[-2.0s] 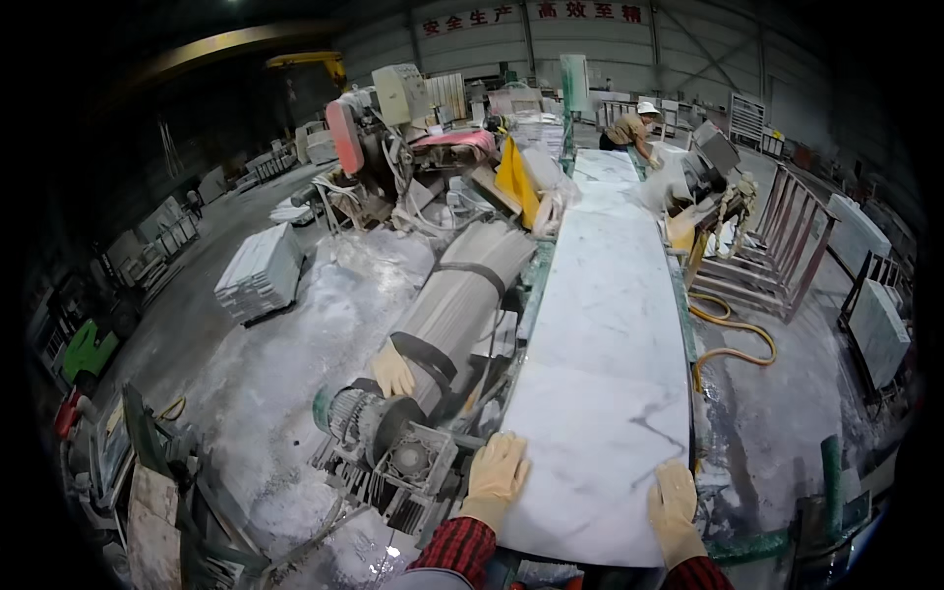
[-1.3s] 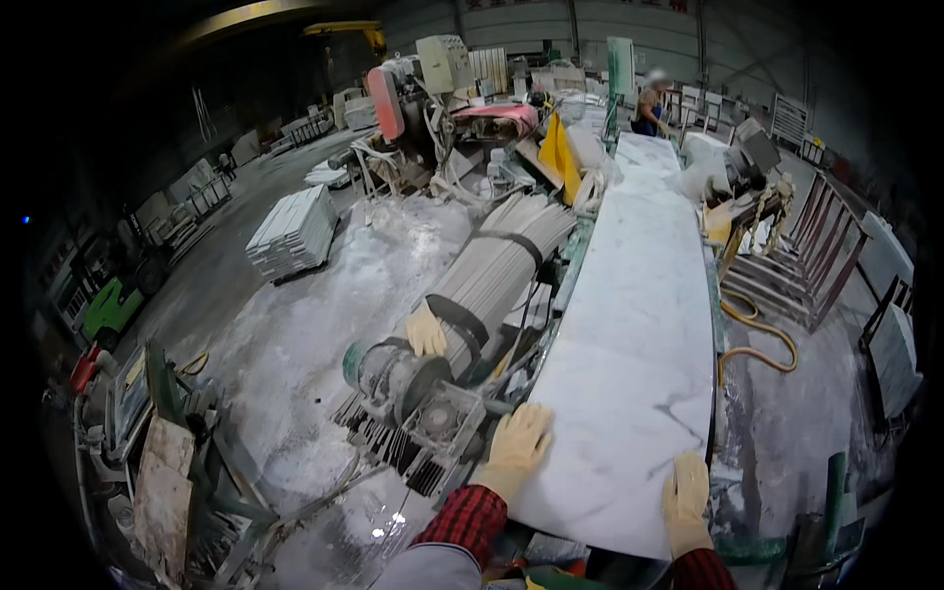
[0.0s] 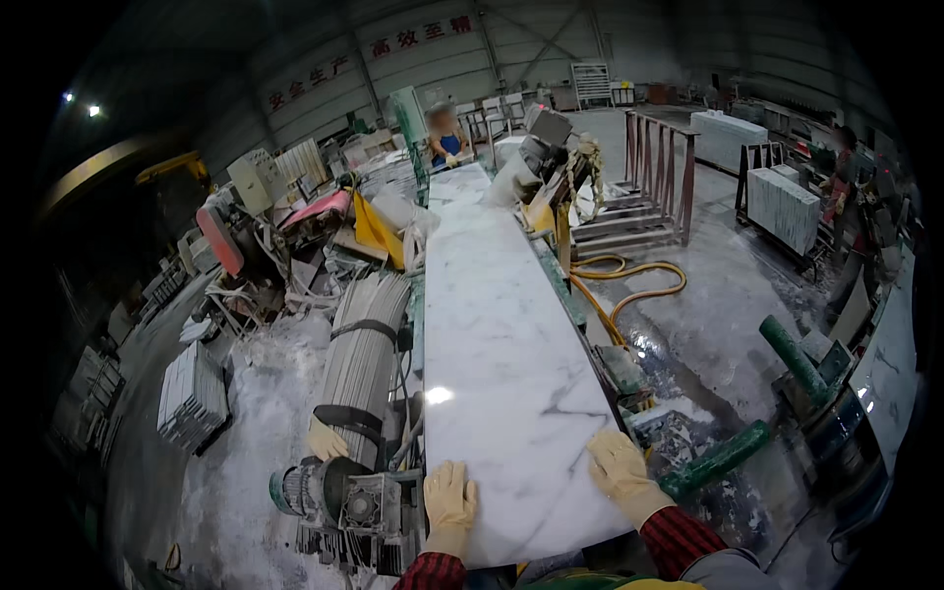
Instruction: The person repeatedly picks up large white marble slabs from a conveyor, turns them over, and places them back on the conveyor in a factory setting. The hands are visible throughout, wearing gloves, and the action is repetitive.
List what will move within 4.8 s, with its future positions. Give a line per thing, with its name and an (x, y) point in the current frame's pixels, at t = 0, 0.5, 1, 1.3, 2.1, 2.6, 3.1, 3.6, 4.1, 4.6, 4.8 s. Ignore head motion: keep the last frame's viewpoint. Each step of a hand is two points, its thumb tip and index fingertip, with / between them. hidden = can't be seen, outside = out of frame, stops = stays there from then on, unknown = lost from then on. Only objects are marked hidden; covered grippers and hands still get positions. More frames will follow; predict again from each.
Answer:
white marble slab with bold dark veins: (519, 460) (524, 468) (527, 477) (532, 477) (531, 483) (530, 479) (535, 485) (546, 485) (538, 491) (548, 492) (548, 498)
left hand: (475, 484)/(462, 465) (469, 486)/(459, 469) (470, 485)/(459, 467) (464, 483)/(455, 464) (463, 538)/(452, 519) (466, 562)/(453, 543) (479, 525)/(466, 505) (505, 489)/(495, 467) (495, 478)/(485, 457) (494, 467)/(485, 445) (490, 465)/(481, 444)
right hand: (594, 461)/(593, 445) (596, 467)/(592, 449) (622, 517)/(619, 498) (627, 560)/(633, 533) outside outside outside outside outside outside outside

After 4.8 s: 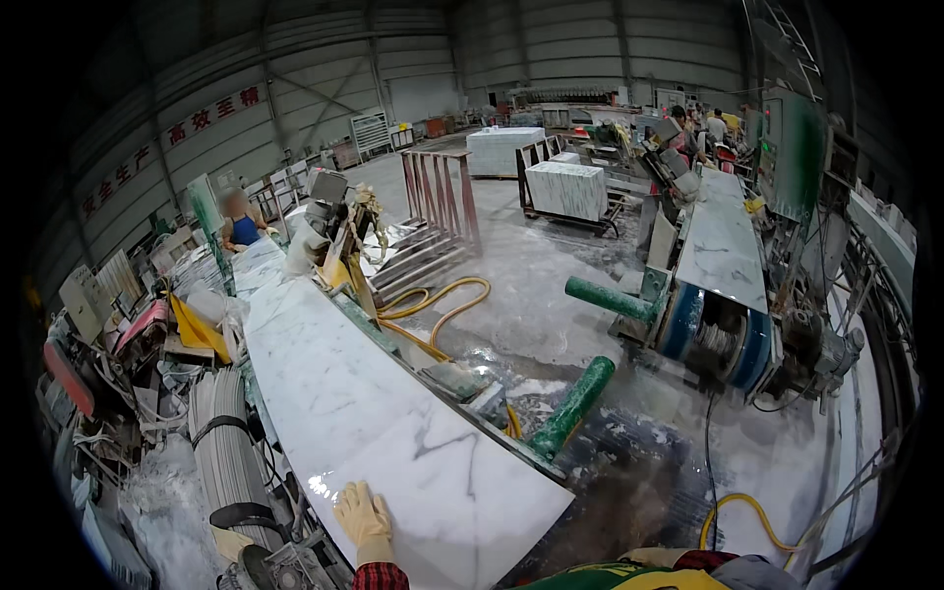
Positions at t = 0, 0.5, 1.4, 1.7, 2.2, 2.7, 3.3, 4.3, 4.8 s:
white marble slab with bold dark veins: (445, 504) (447, 500) (451, 501) (459, 518) (446, 510) (454, 509) (592, 394) (704, 362) (704, 355)
left hand: (379, 499)/(361, 485) (377, 500)/(359, 486) (378, 504)/(360, 489) (381, 505)/(364, 489) (357, 470)/(342, 462) (355, 476)/(331, 477) (468, 407)/(464, 421) (640, 344)/(633, 365) (649, 328)/(641, 346)
right hand: (634, 559)/(622, 556) (624, 561)/(612, 559) (552, 549)/(541, 546) (538, 547)/(554, 559) (545, 551)/(572, 558) (539, 550)/(538, 563) (687, 424)/(681, 424) (759, 367)/(756, 356) (759, 417)/(748, 432)

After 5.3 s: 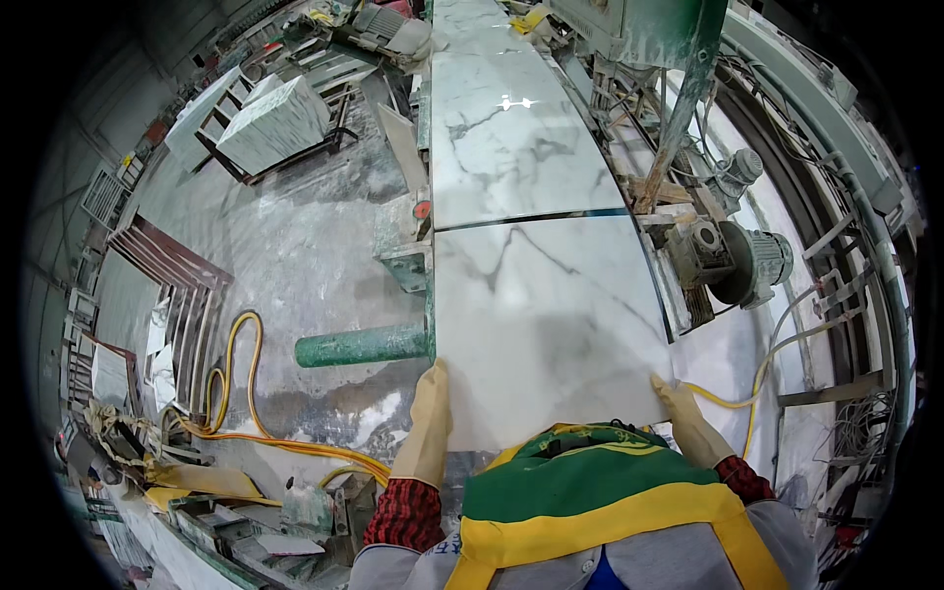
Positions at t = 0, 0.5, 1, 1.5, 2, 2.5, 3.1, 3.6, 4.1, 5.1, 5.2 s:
white marble slab with bold dark veins: (546, 327) (546, 307) (553, 296) (549, 282) (518, 304) (526, 317) (533, 320) (544, 335) stops
left hand: (438, 360)/(444, 369) (443, 348)/(450, 361) (444, 349)/(445, 362) (470, 351)/(451, 326) (455, 402)/(476, 395) (457, 391)/(473, 378) (461, 389)/(473, 377) (445, 587)/(446, 573) outside outside outside
right hand: (653, 377)/(660, 383) (653, 366)/(663, 373) (654, 362)/(660, 370) (644, 355)/(656, 318) (533, 397)/(508, 370) (499, 395)/(478, 378) (647, 346)/(642, 319) (631, 420)/(630, 408) (594, 469)/(596, 464) outside outside

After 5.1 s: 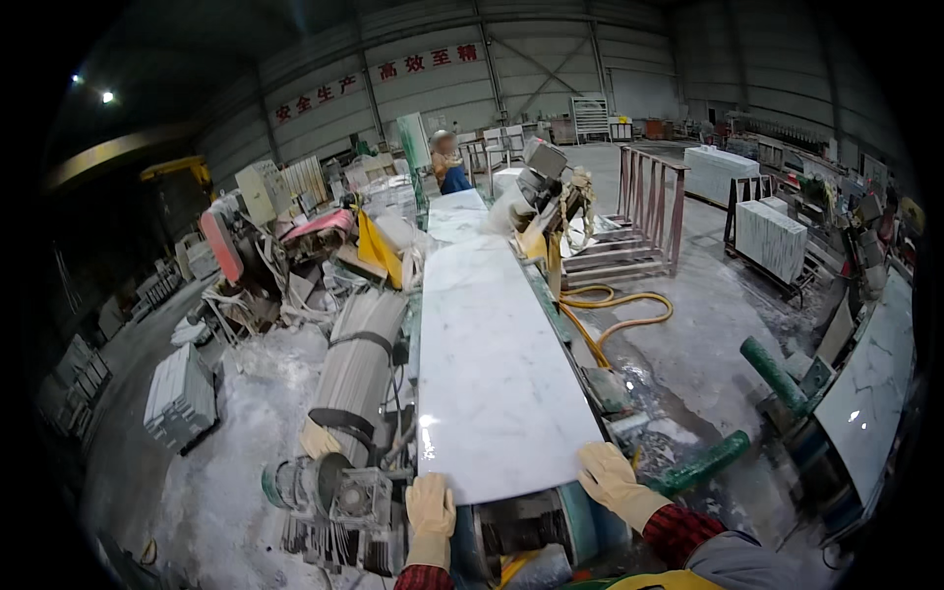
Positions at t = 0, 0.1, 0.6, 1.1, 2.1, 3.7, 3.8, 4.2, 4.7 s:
white marble slab with faint gray speckles: (501, 413) (497, 416) (497, 430) (504, 431) (505, 432) (517, 440) (517, 439) (519, 448) (523, 462)
right hand: (580, 475)/(583, 456) (575, 460)/(577, 443) (558, 428)/(558, 407) (560, 423)/(560, 403) (570, 445)/(568, 425) (585, 459)/(581, 440) (585, 460)/(581, 440) (580, 453)/(575, 434) (561, 406)/(555, 390)

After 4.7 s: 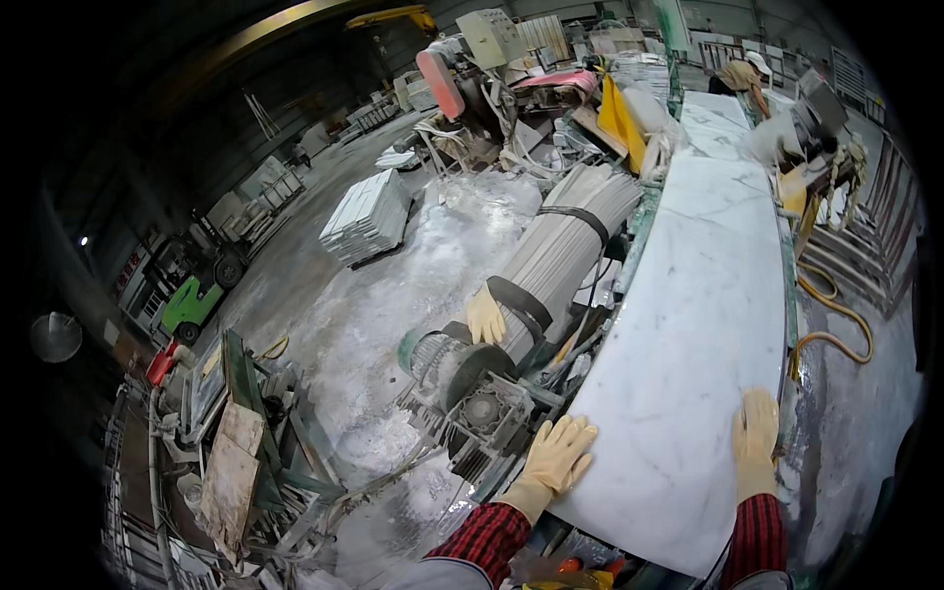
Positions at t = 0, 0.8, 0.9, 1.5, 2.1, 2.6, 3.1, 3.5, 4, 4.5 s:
white marble slab with faint gray speckles: (671, 447) (658, 450) (655, 449) (655, 450) (652, 459) (651, 464) (649, 469) (648, 472) (643, 479) (642, 480)
right hand: (742, 413)/(749, 391) (703, 529)/(721, 513) (698, 541)/(717, 526) (687, 559)/(710, 545) (679, 572)/(698, 560) (677, 574)/(696, 563) (674, 578)/(694, 566) (669, 582)/(690, 571) (665, 589)/(685, 579) outside/(681, 580)

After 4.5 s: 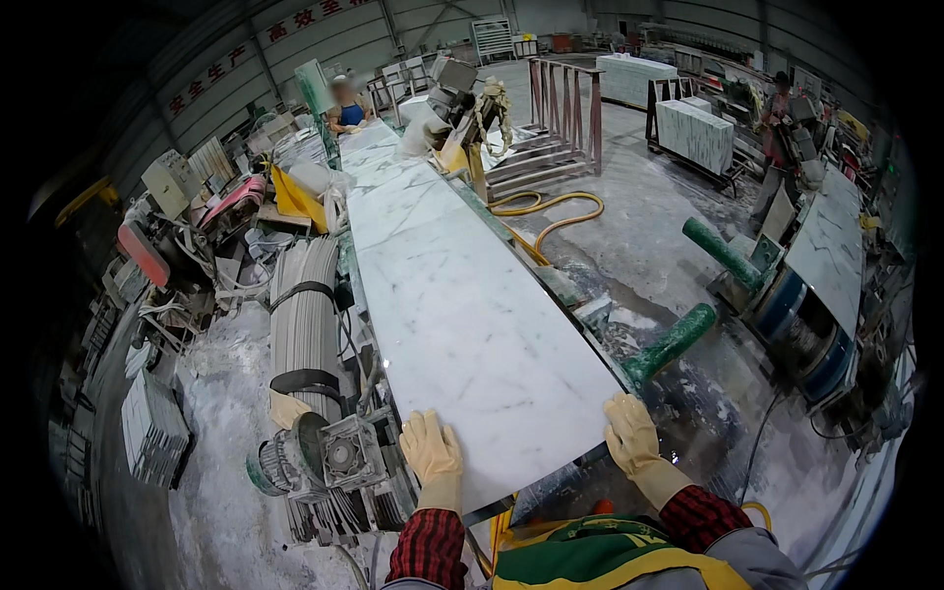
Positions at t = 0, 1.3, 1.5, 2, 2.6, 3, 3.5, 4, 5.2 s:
white marble slab with faint gray speckles: (496, 395) (499, 405) (500, 405) (502, 410) (511, 418) (513, 419) (511, 424) (519, 415) (673, 334)
left hand: (448, 429)/(430, 413) (451, 441)/(435, 423) (452, 442)/(435, 424) (454, 447)/(435, 428) (458, 454)/(441, 435) (464, 457)/(448, 437) (455, 446)/(439, 420) (420, 364)/(409, 347) (550, 314)/(529, 328)
right hand: (611, 428)/(609, 407) (624, 441)/(622, 423) (625, 445)/(623, 425) (628, 452)/(627, 432) (641, 459)/(647, 443) (595, 474)/(599, 485) (598, 509)/(595, 484) (594, 492)/(609, 498) (736, 402)/(728, 398)

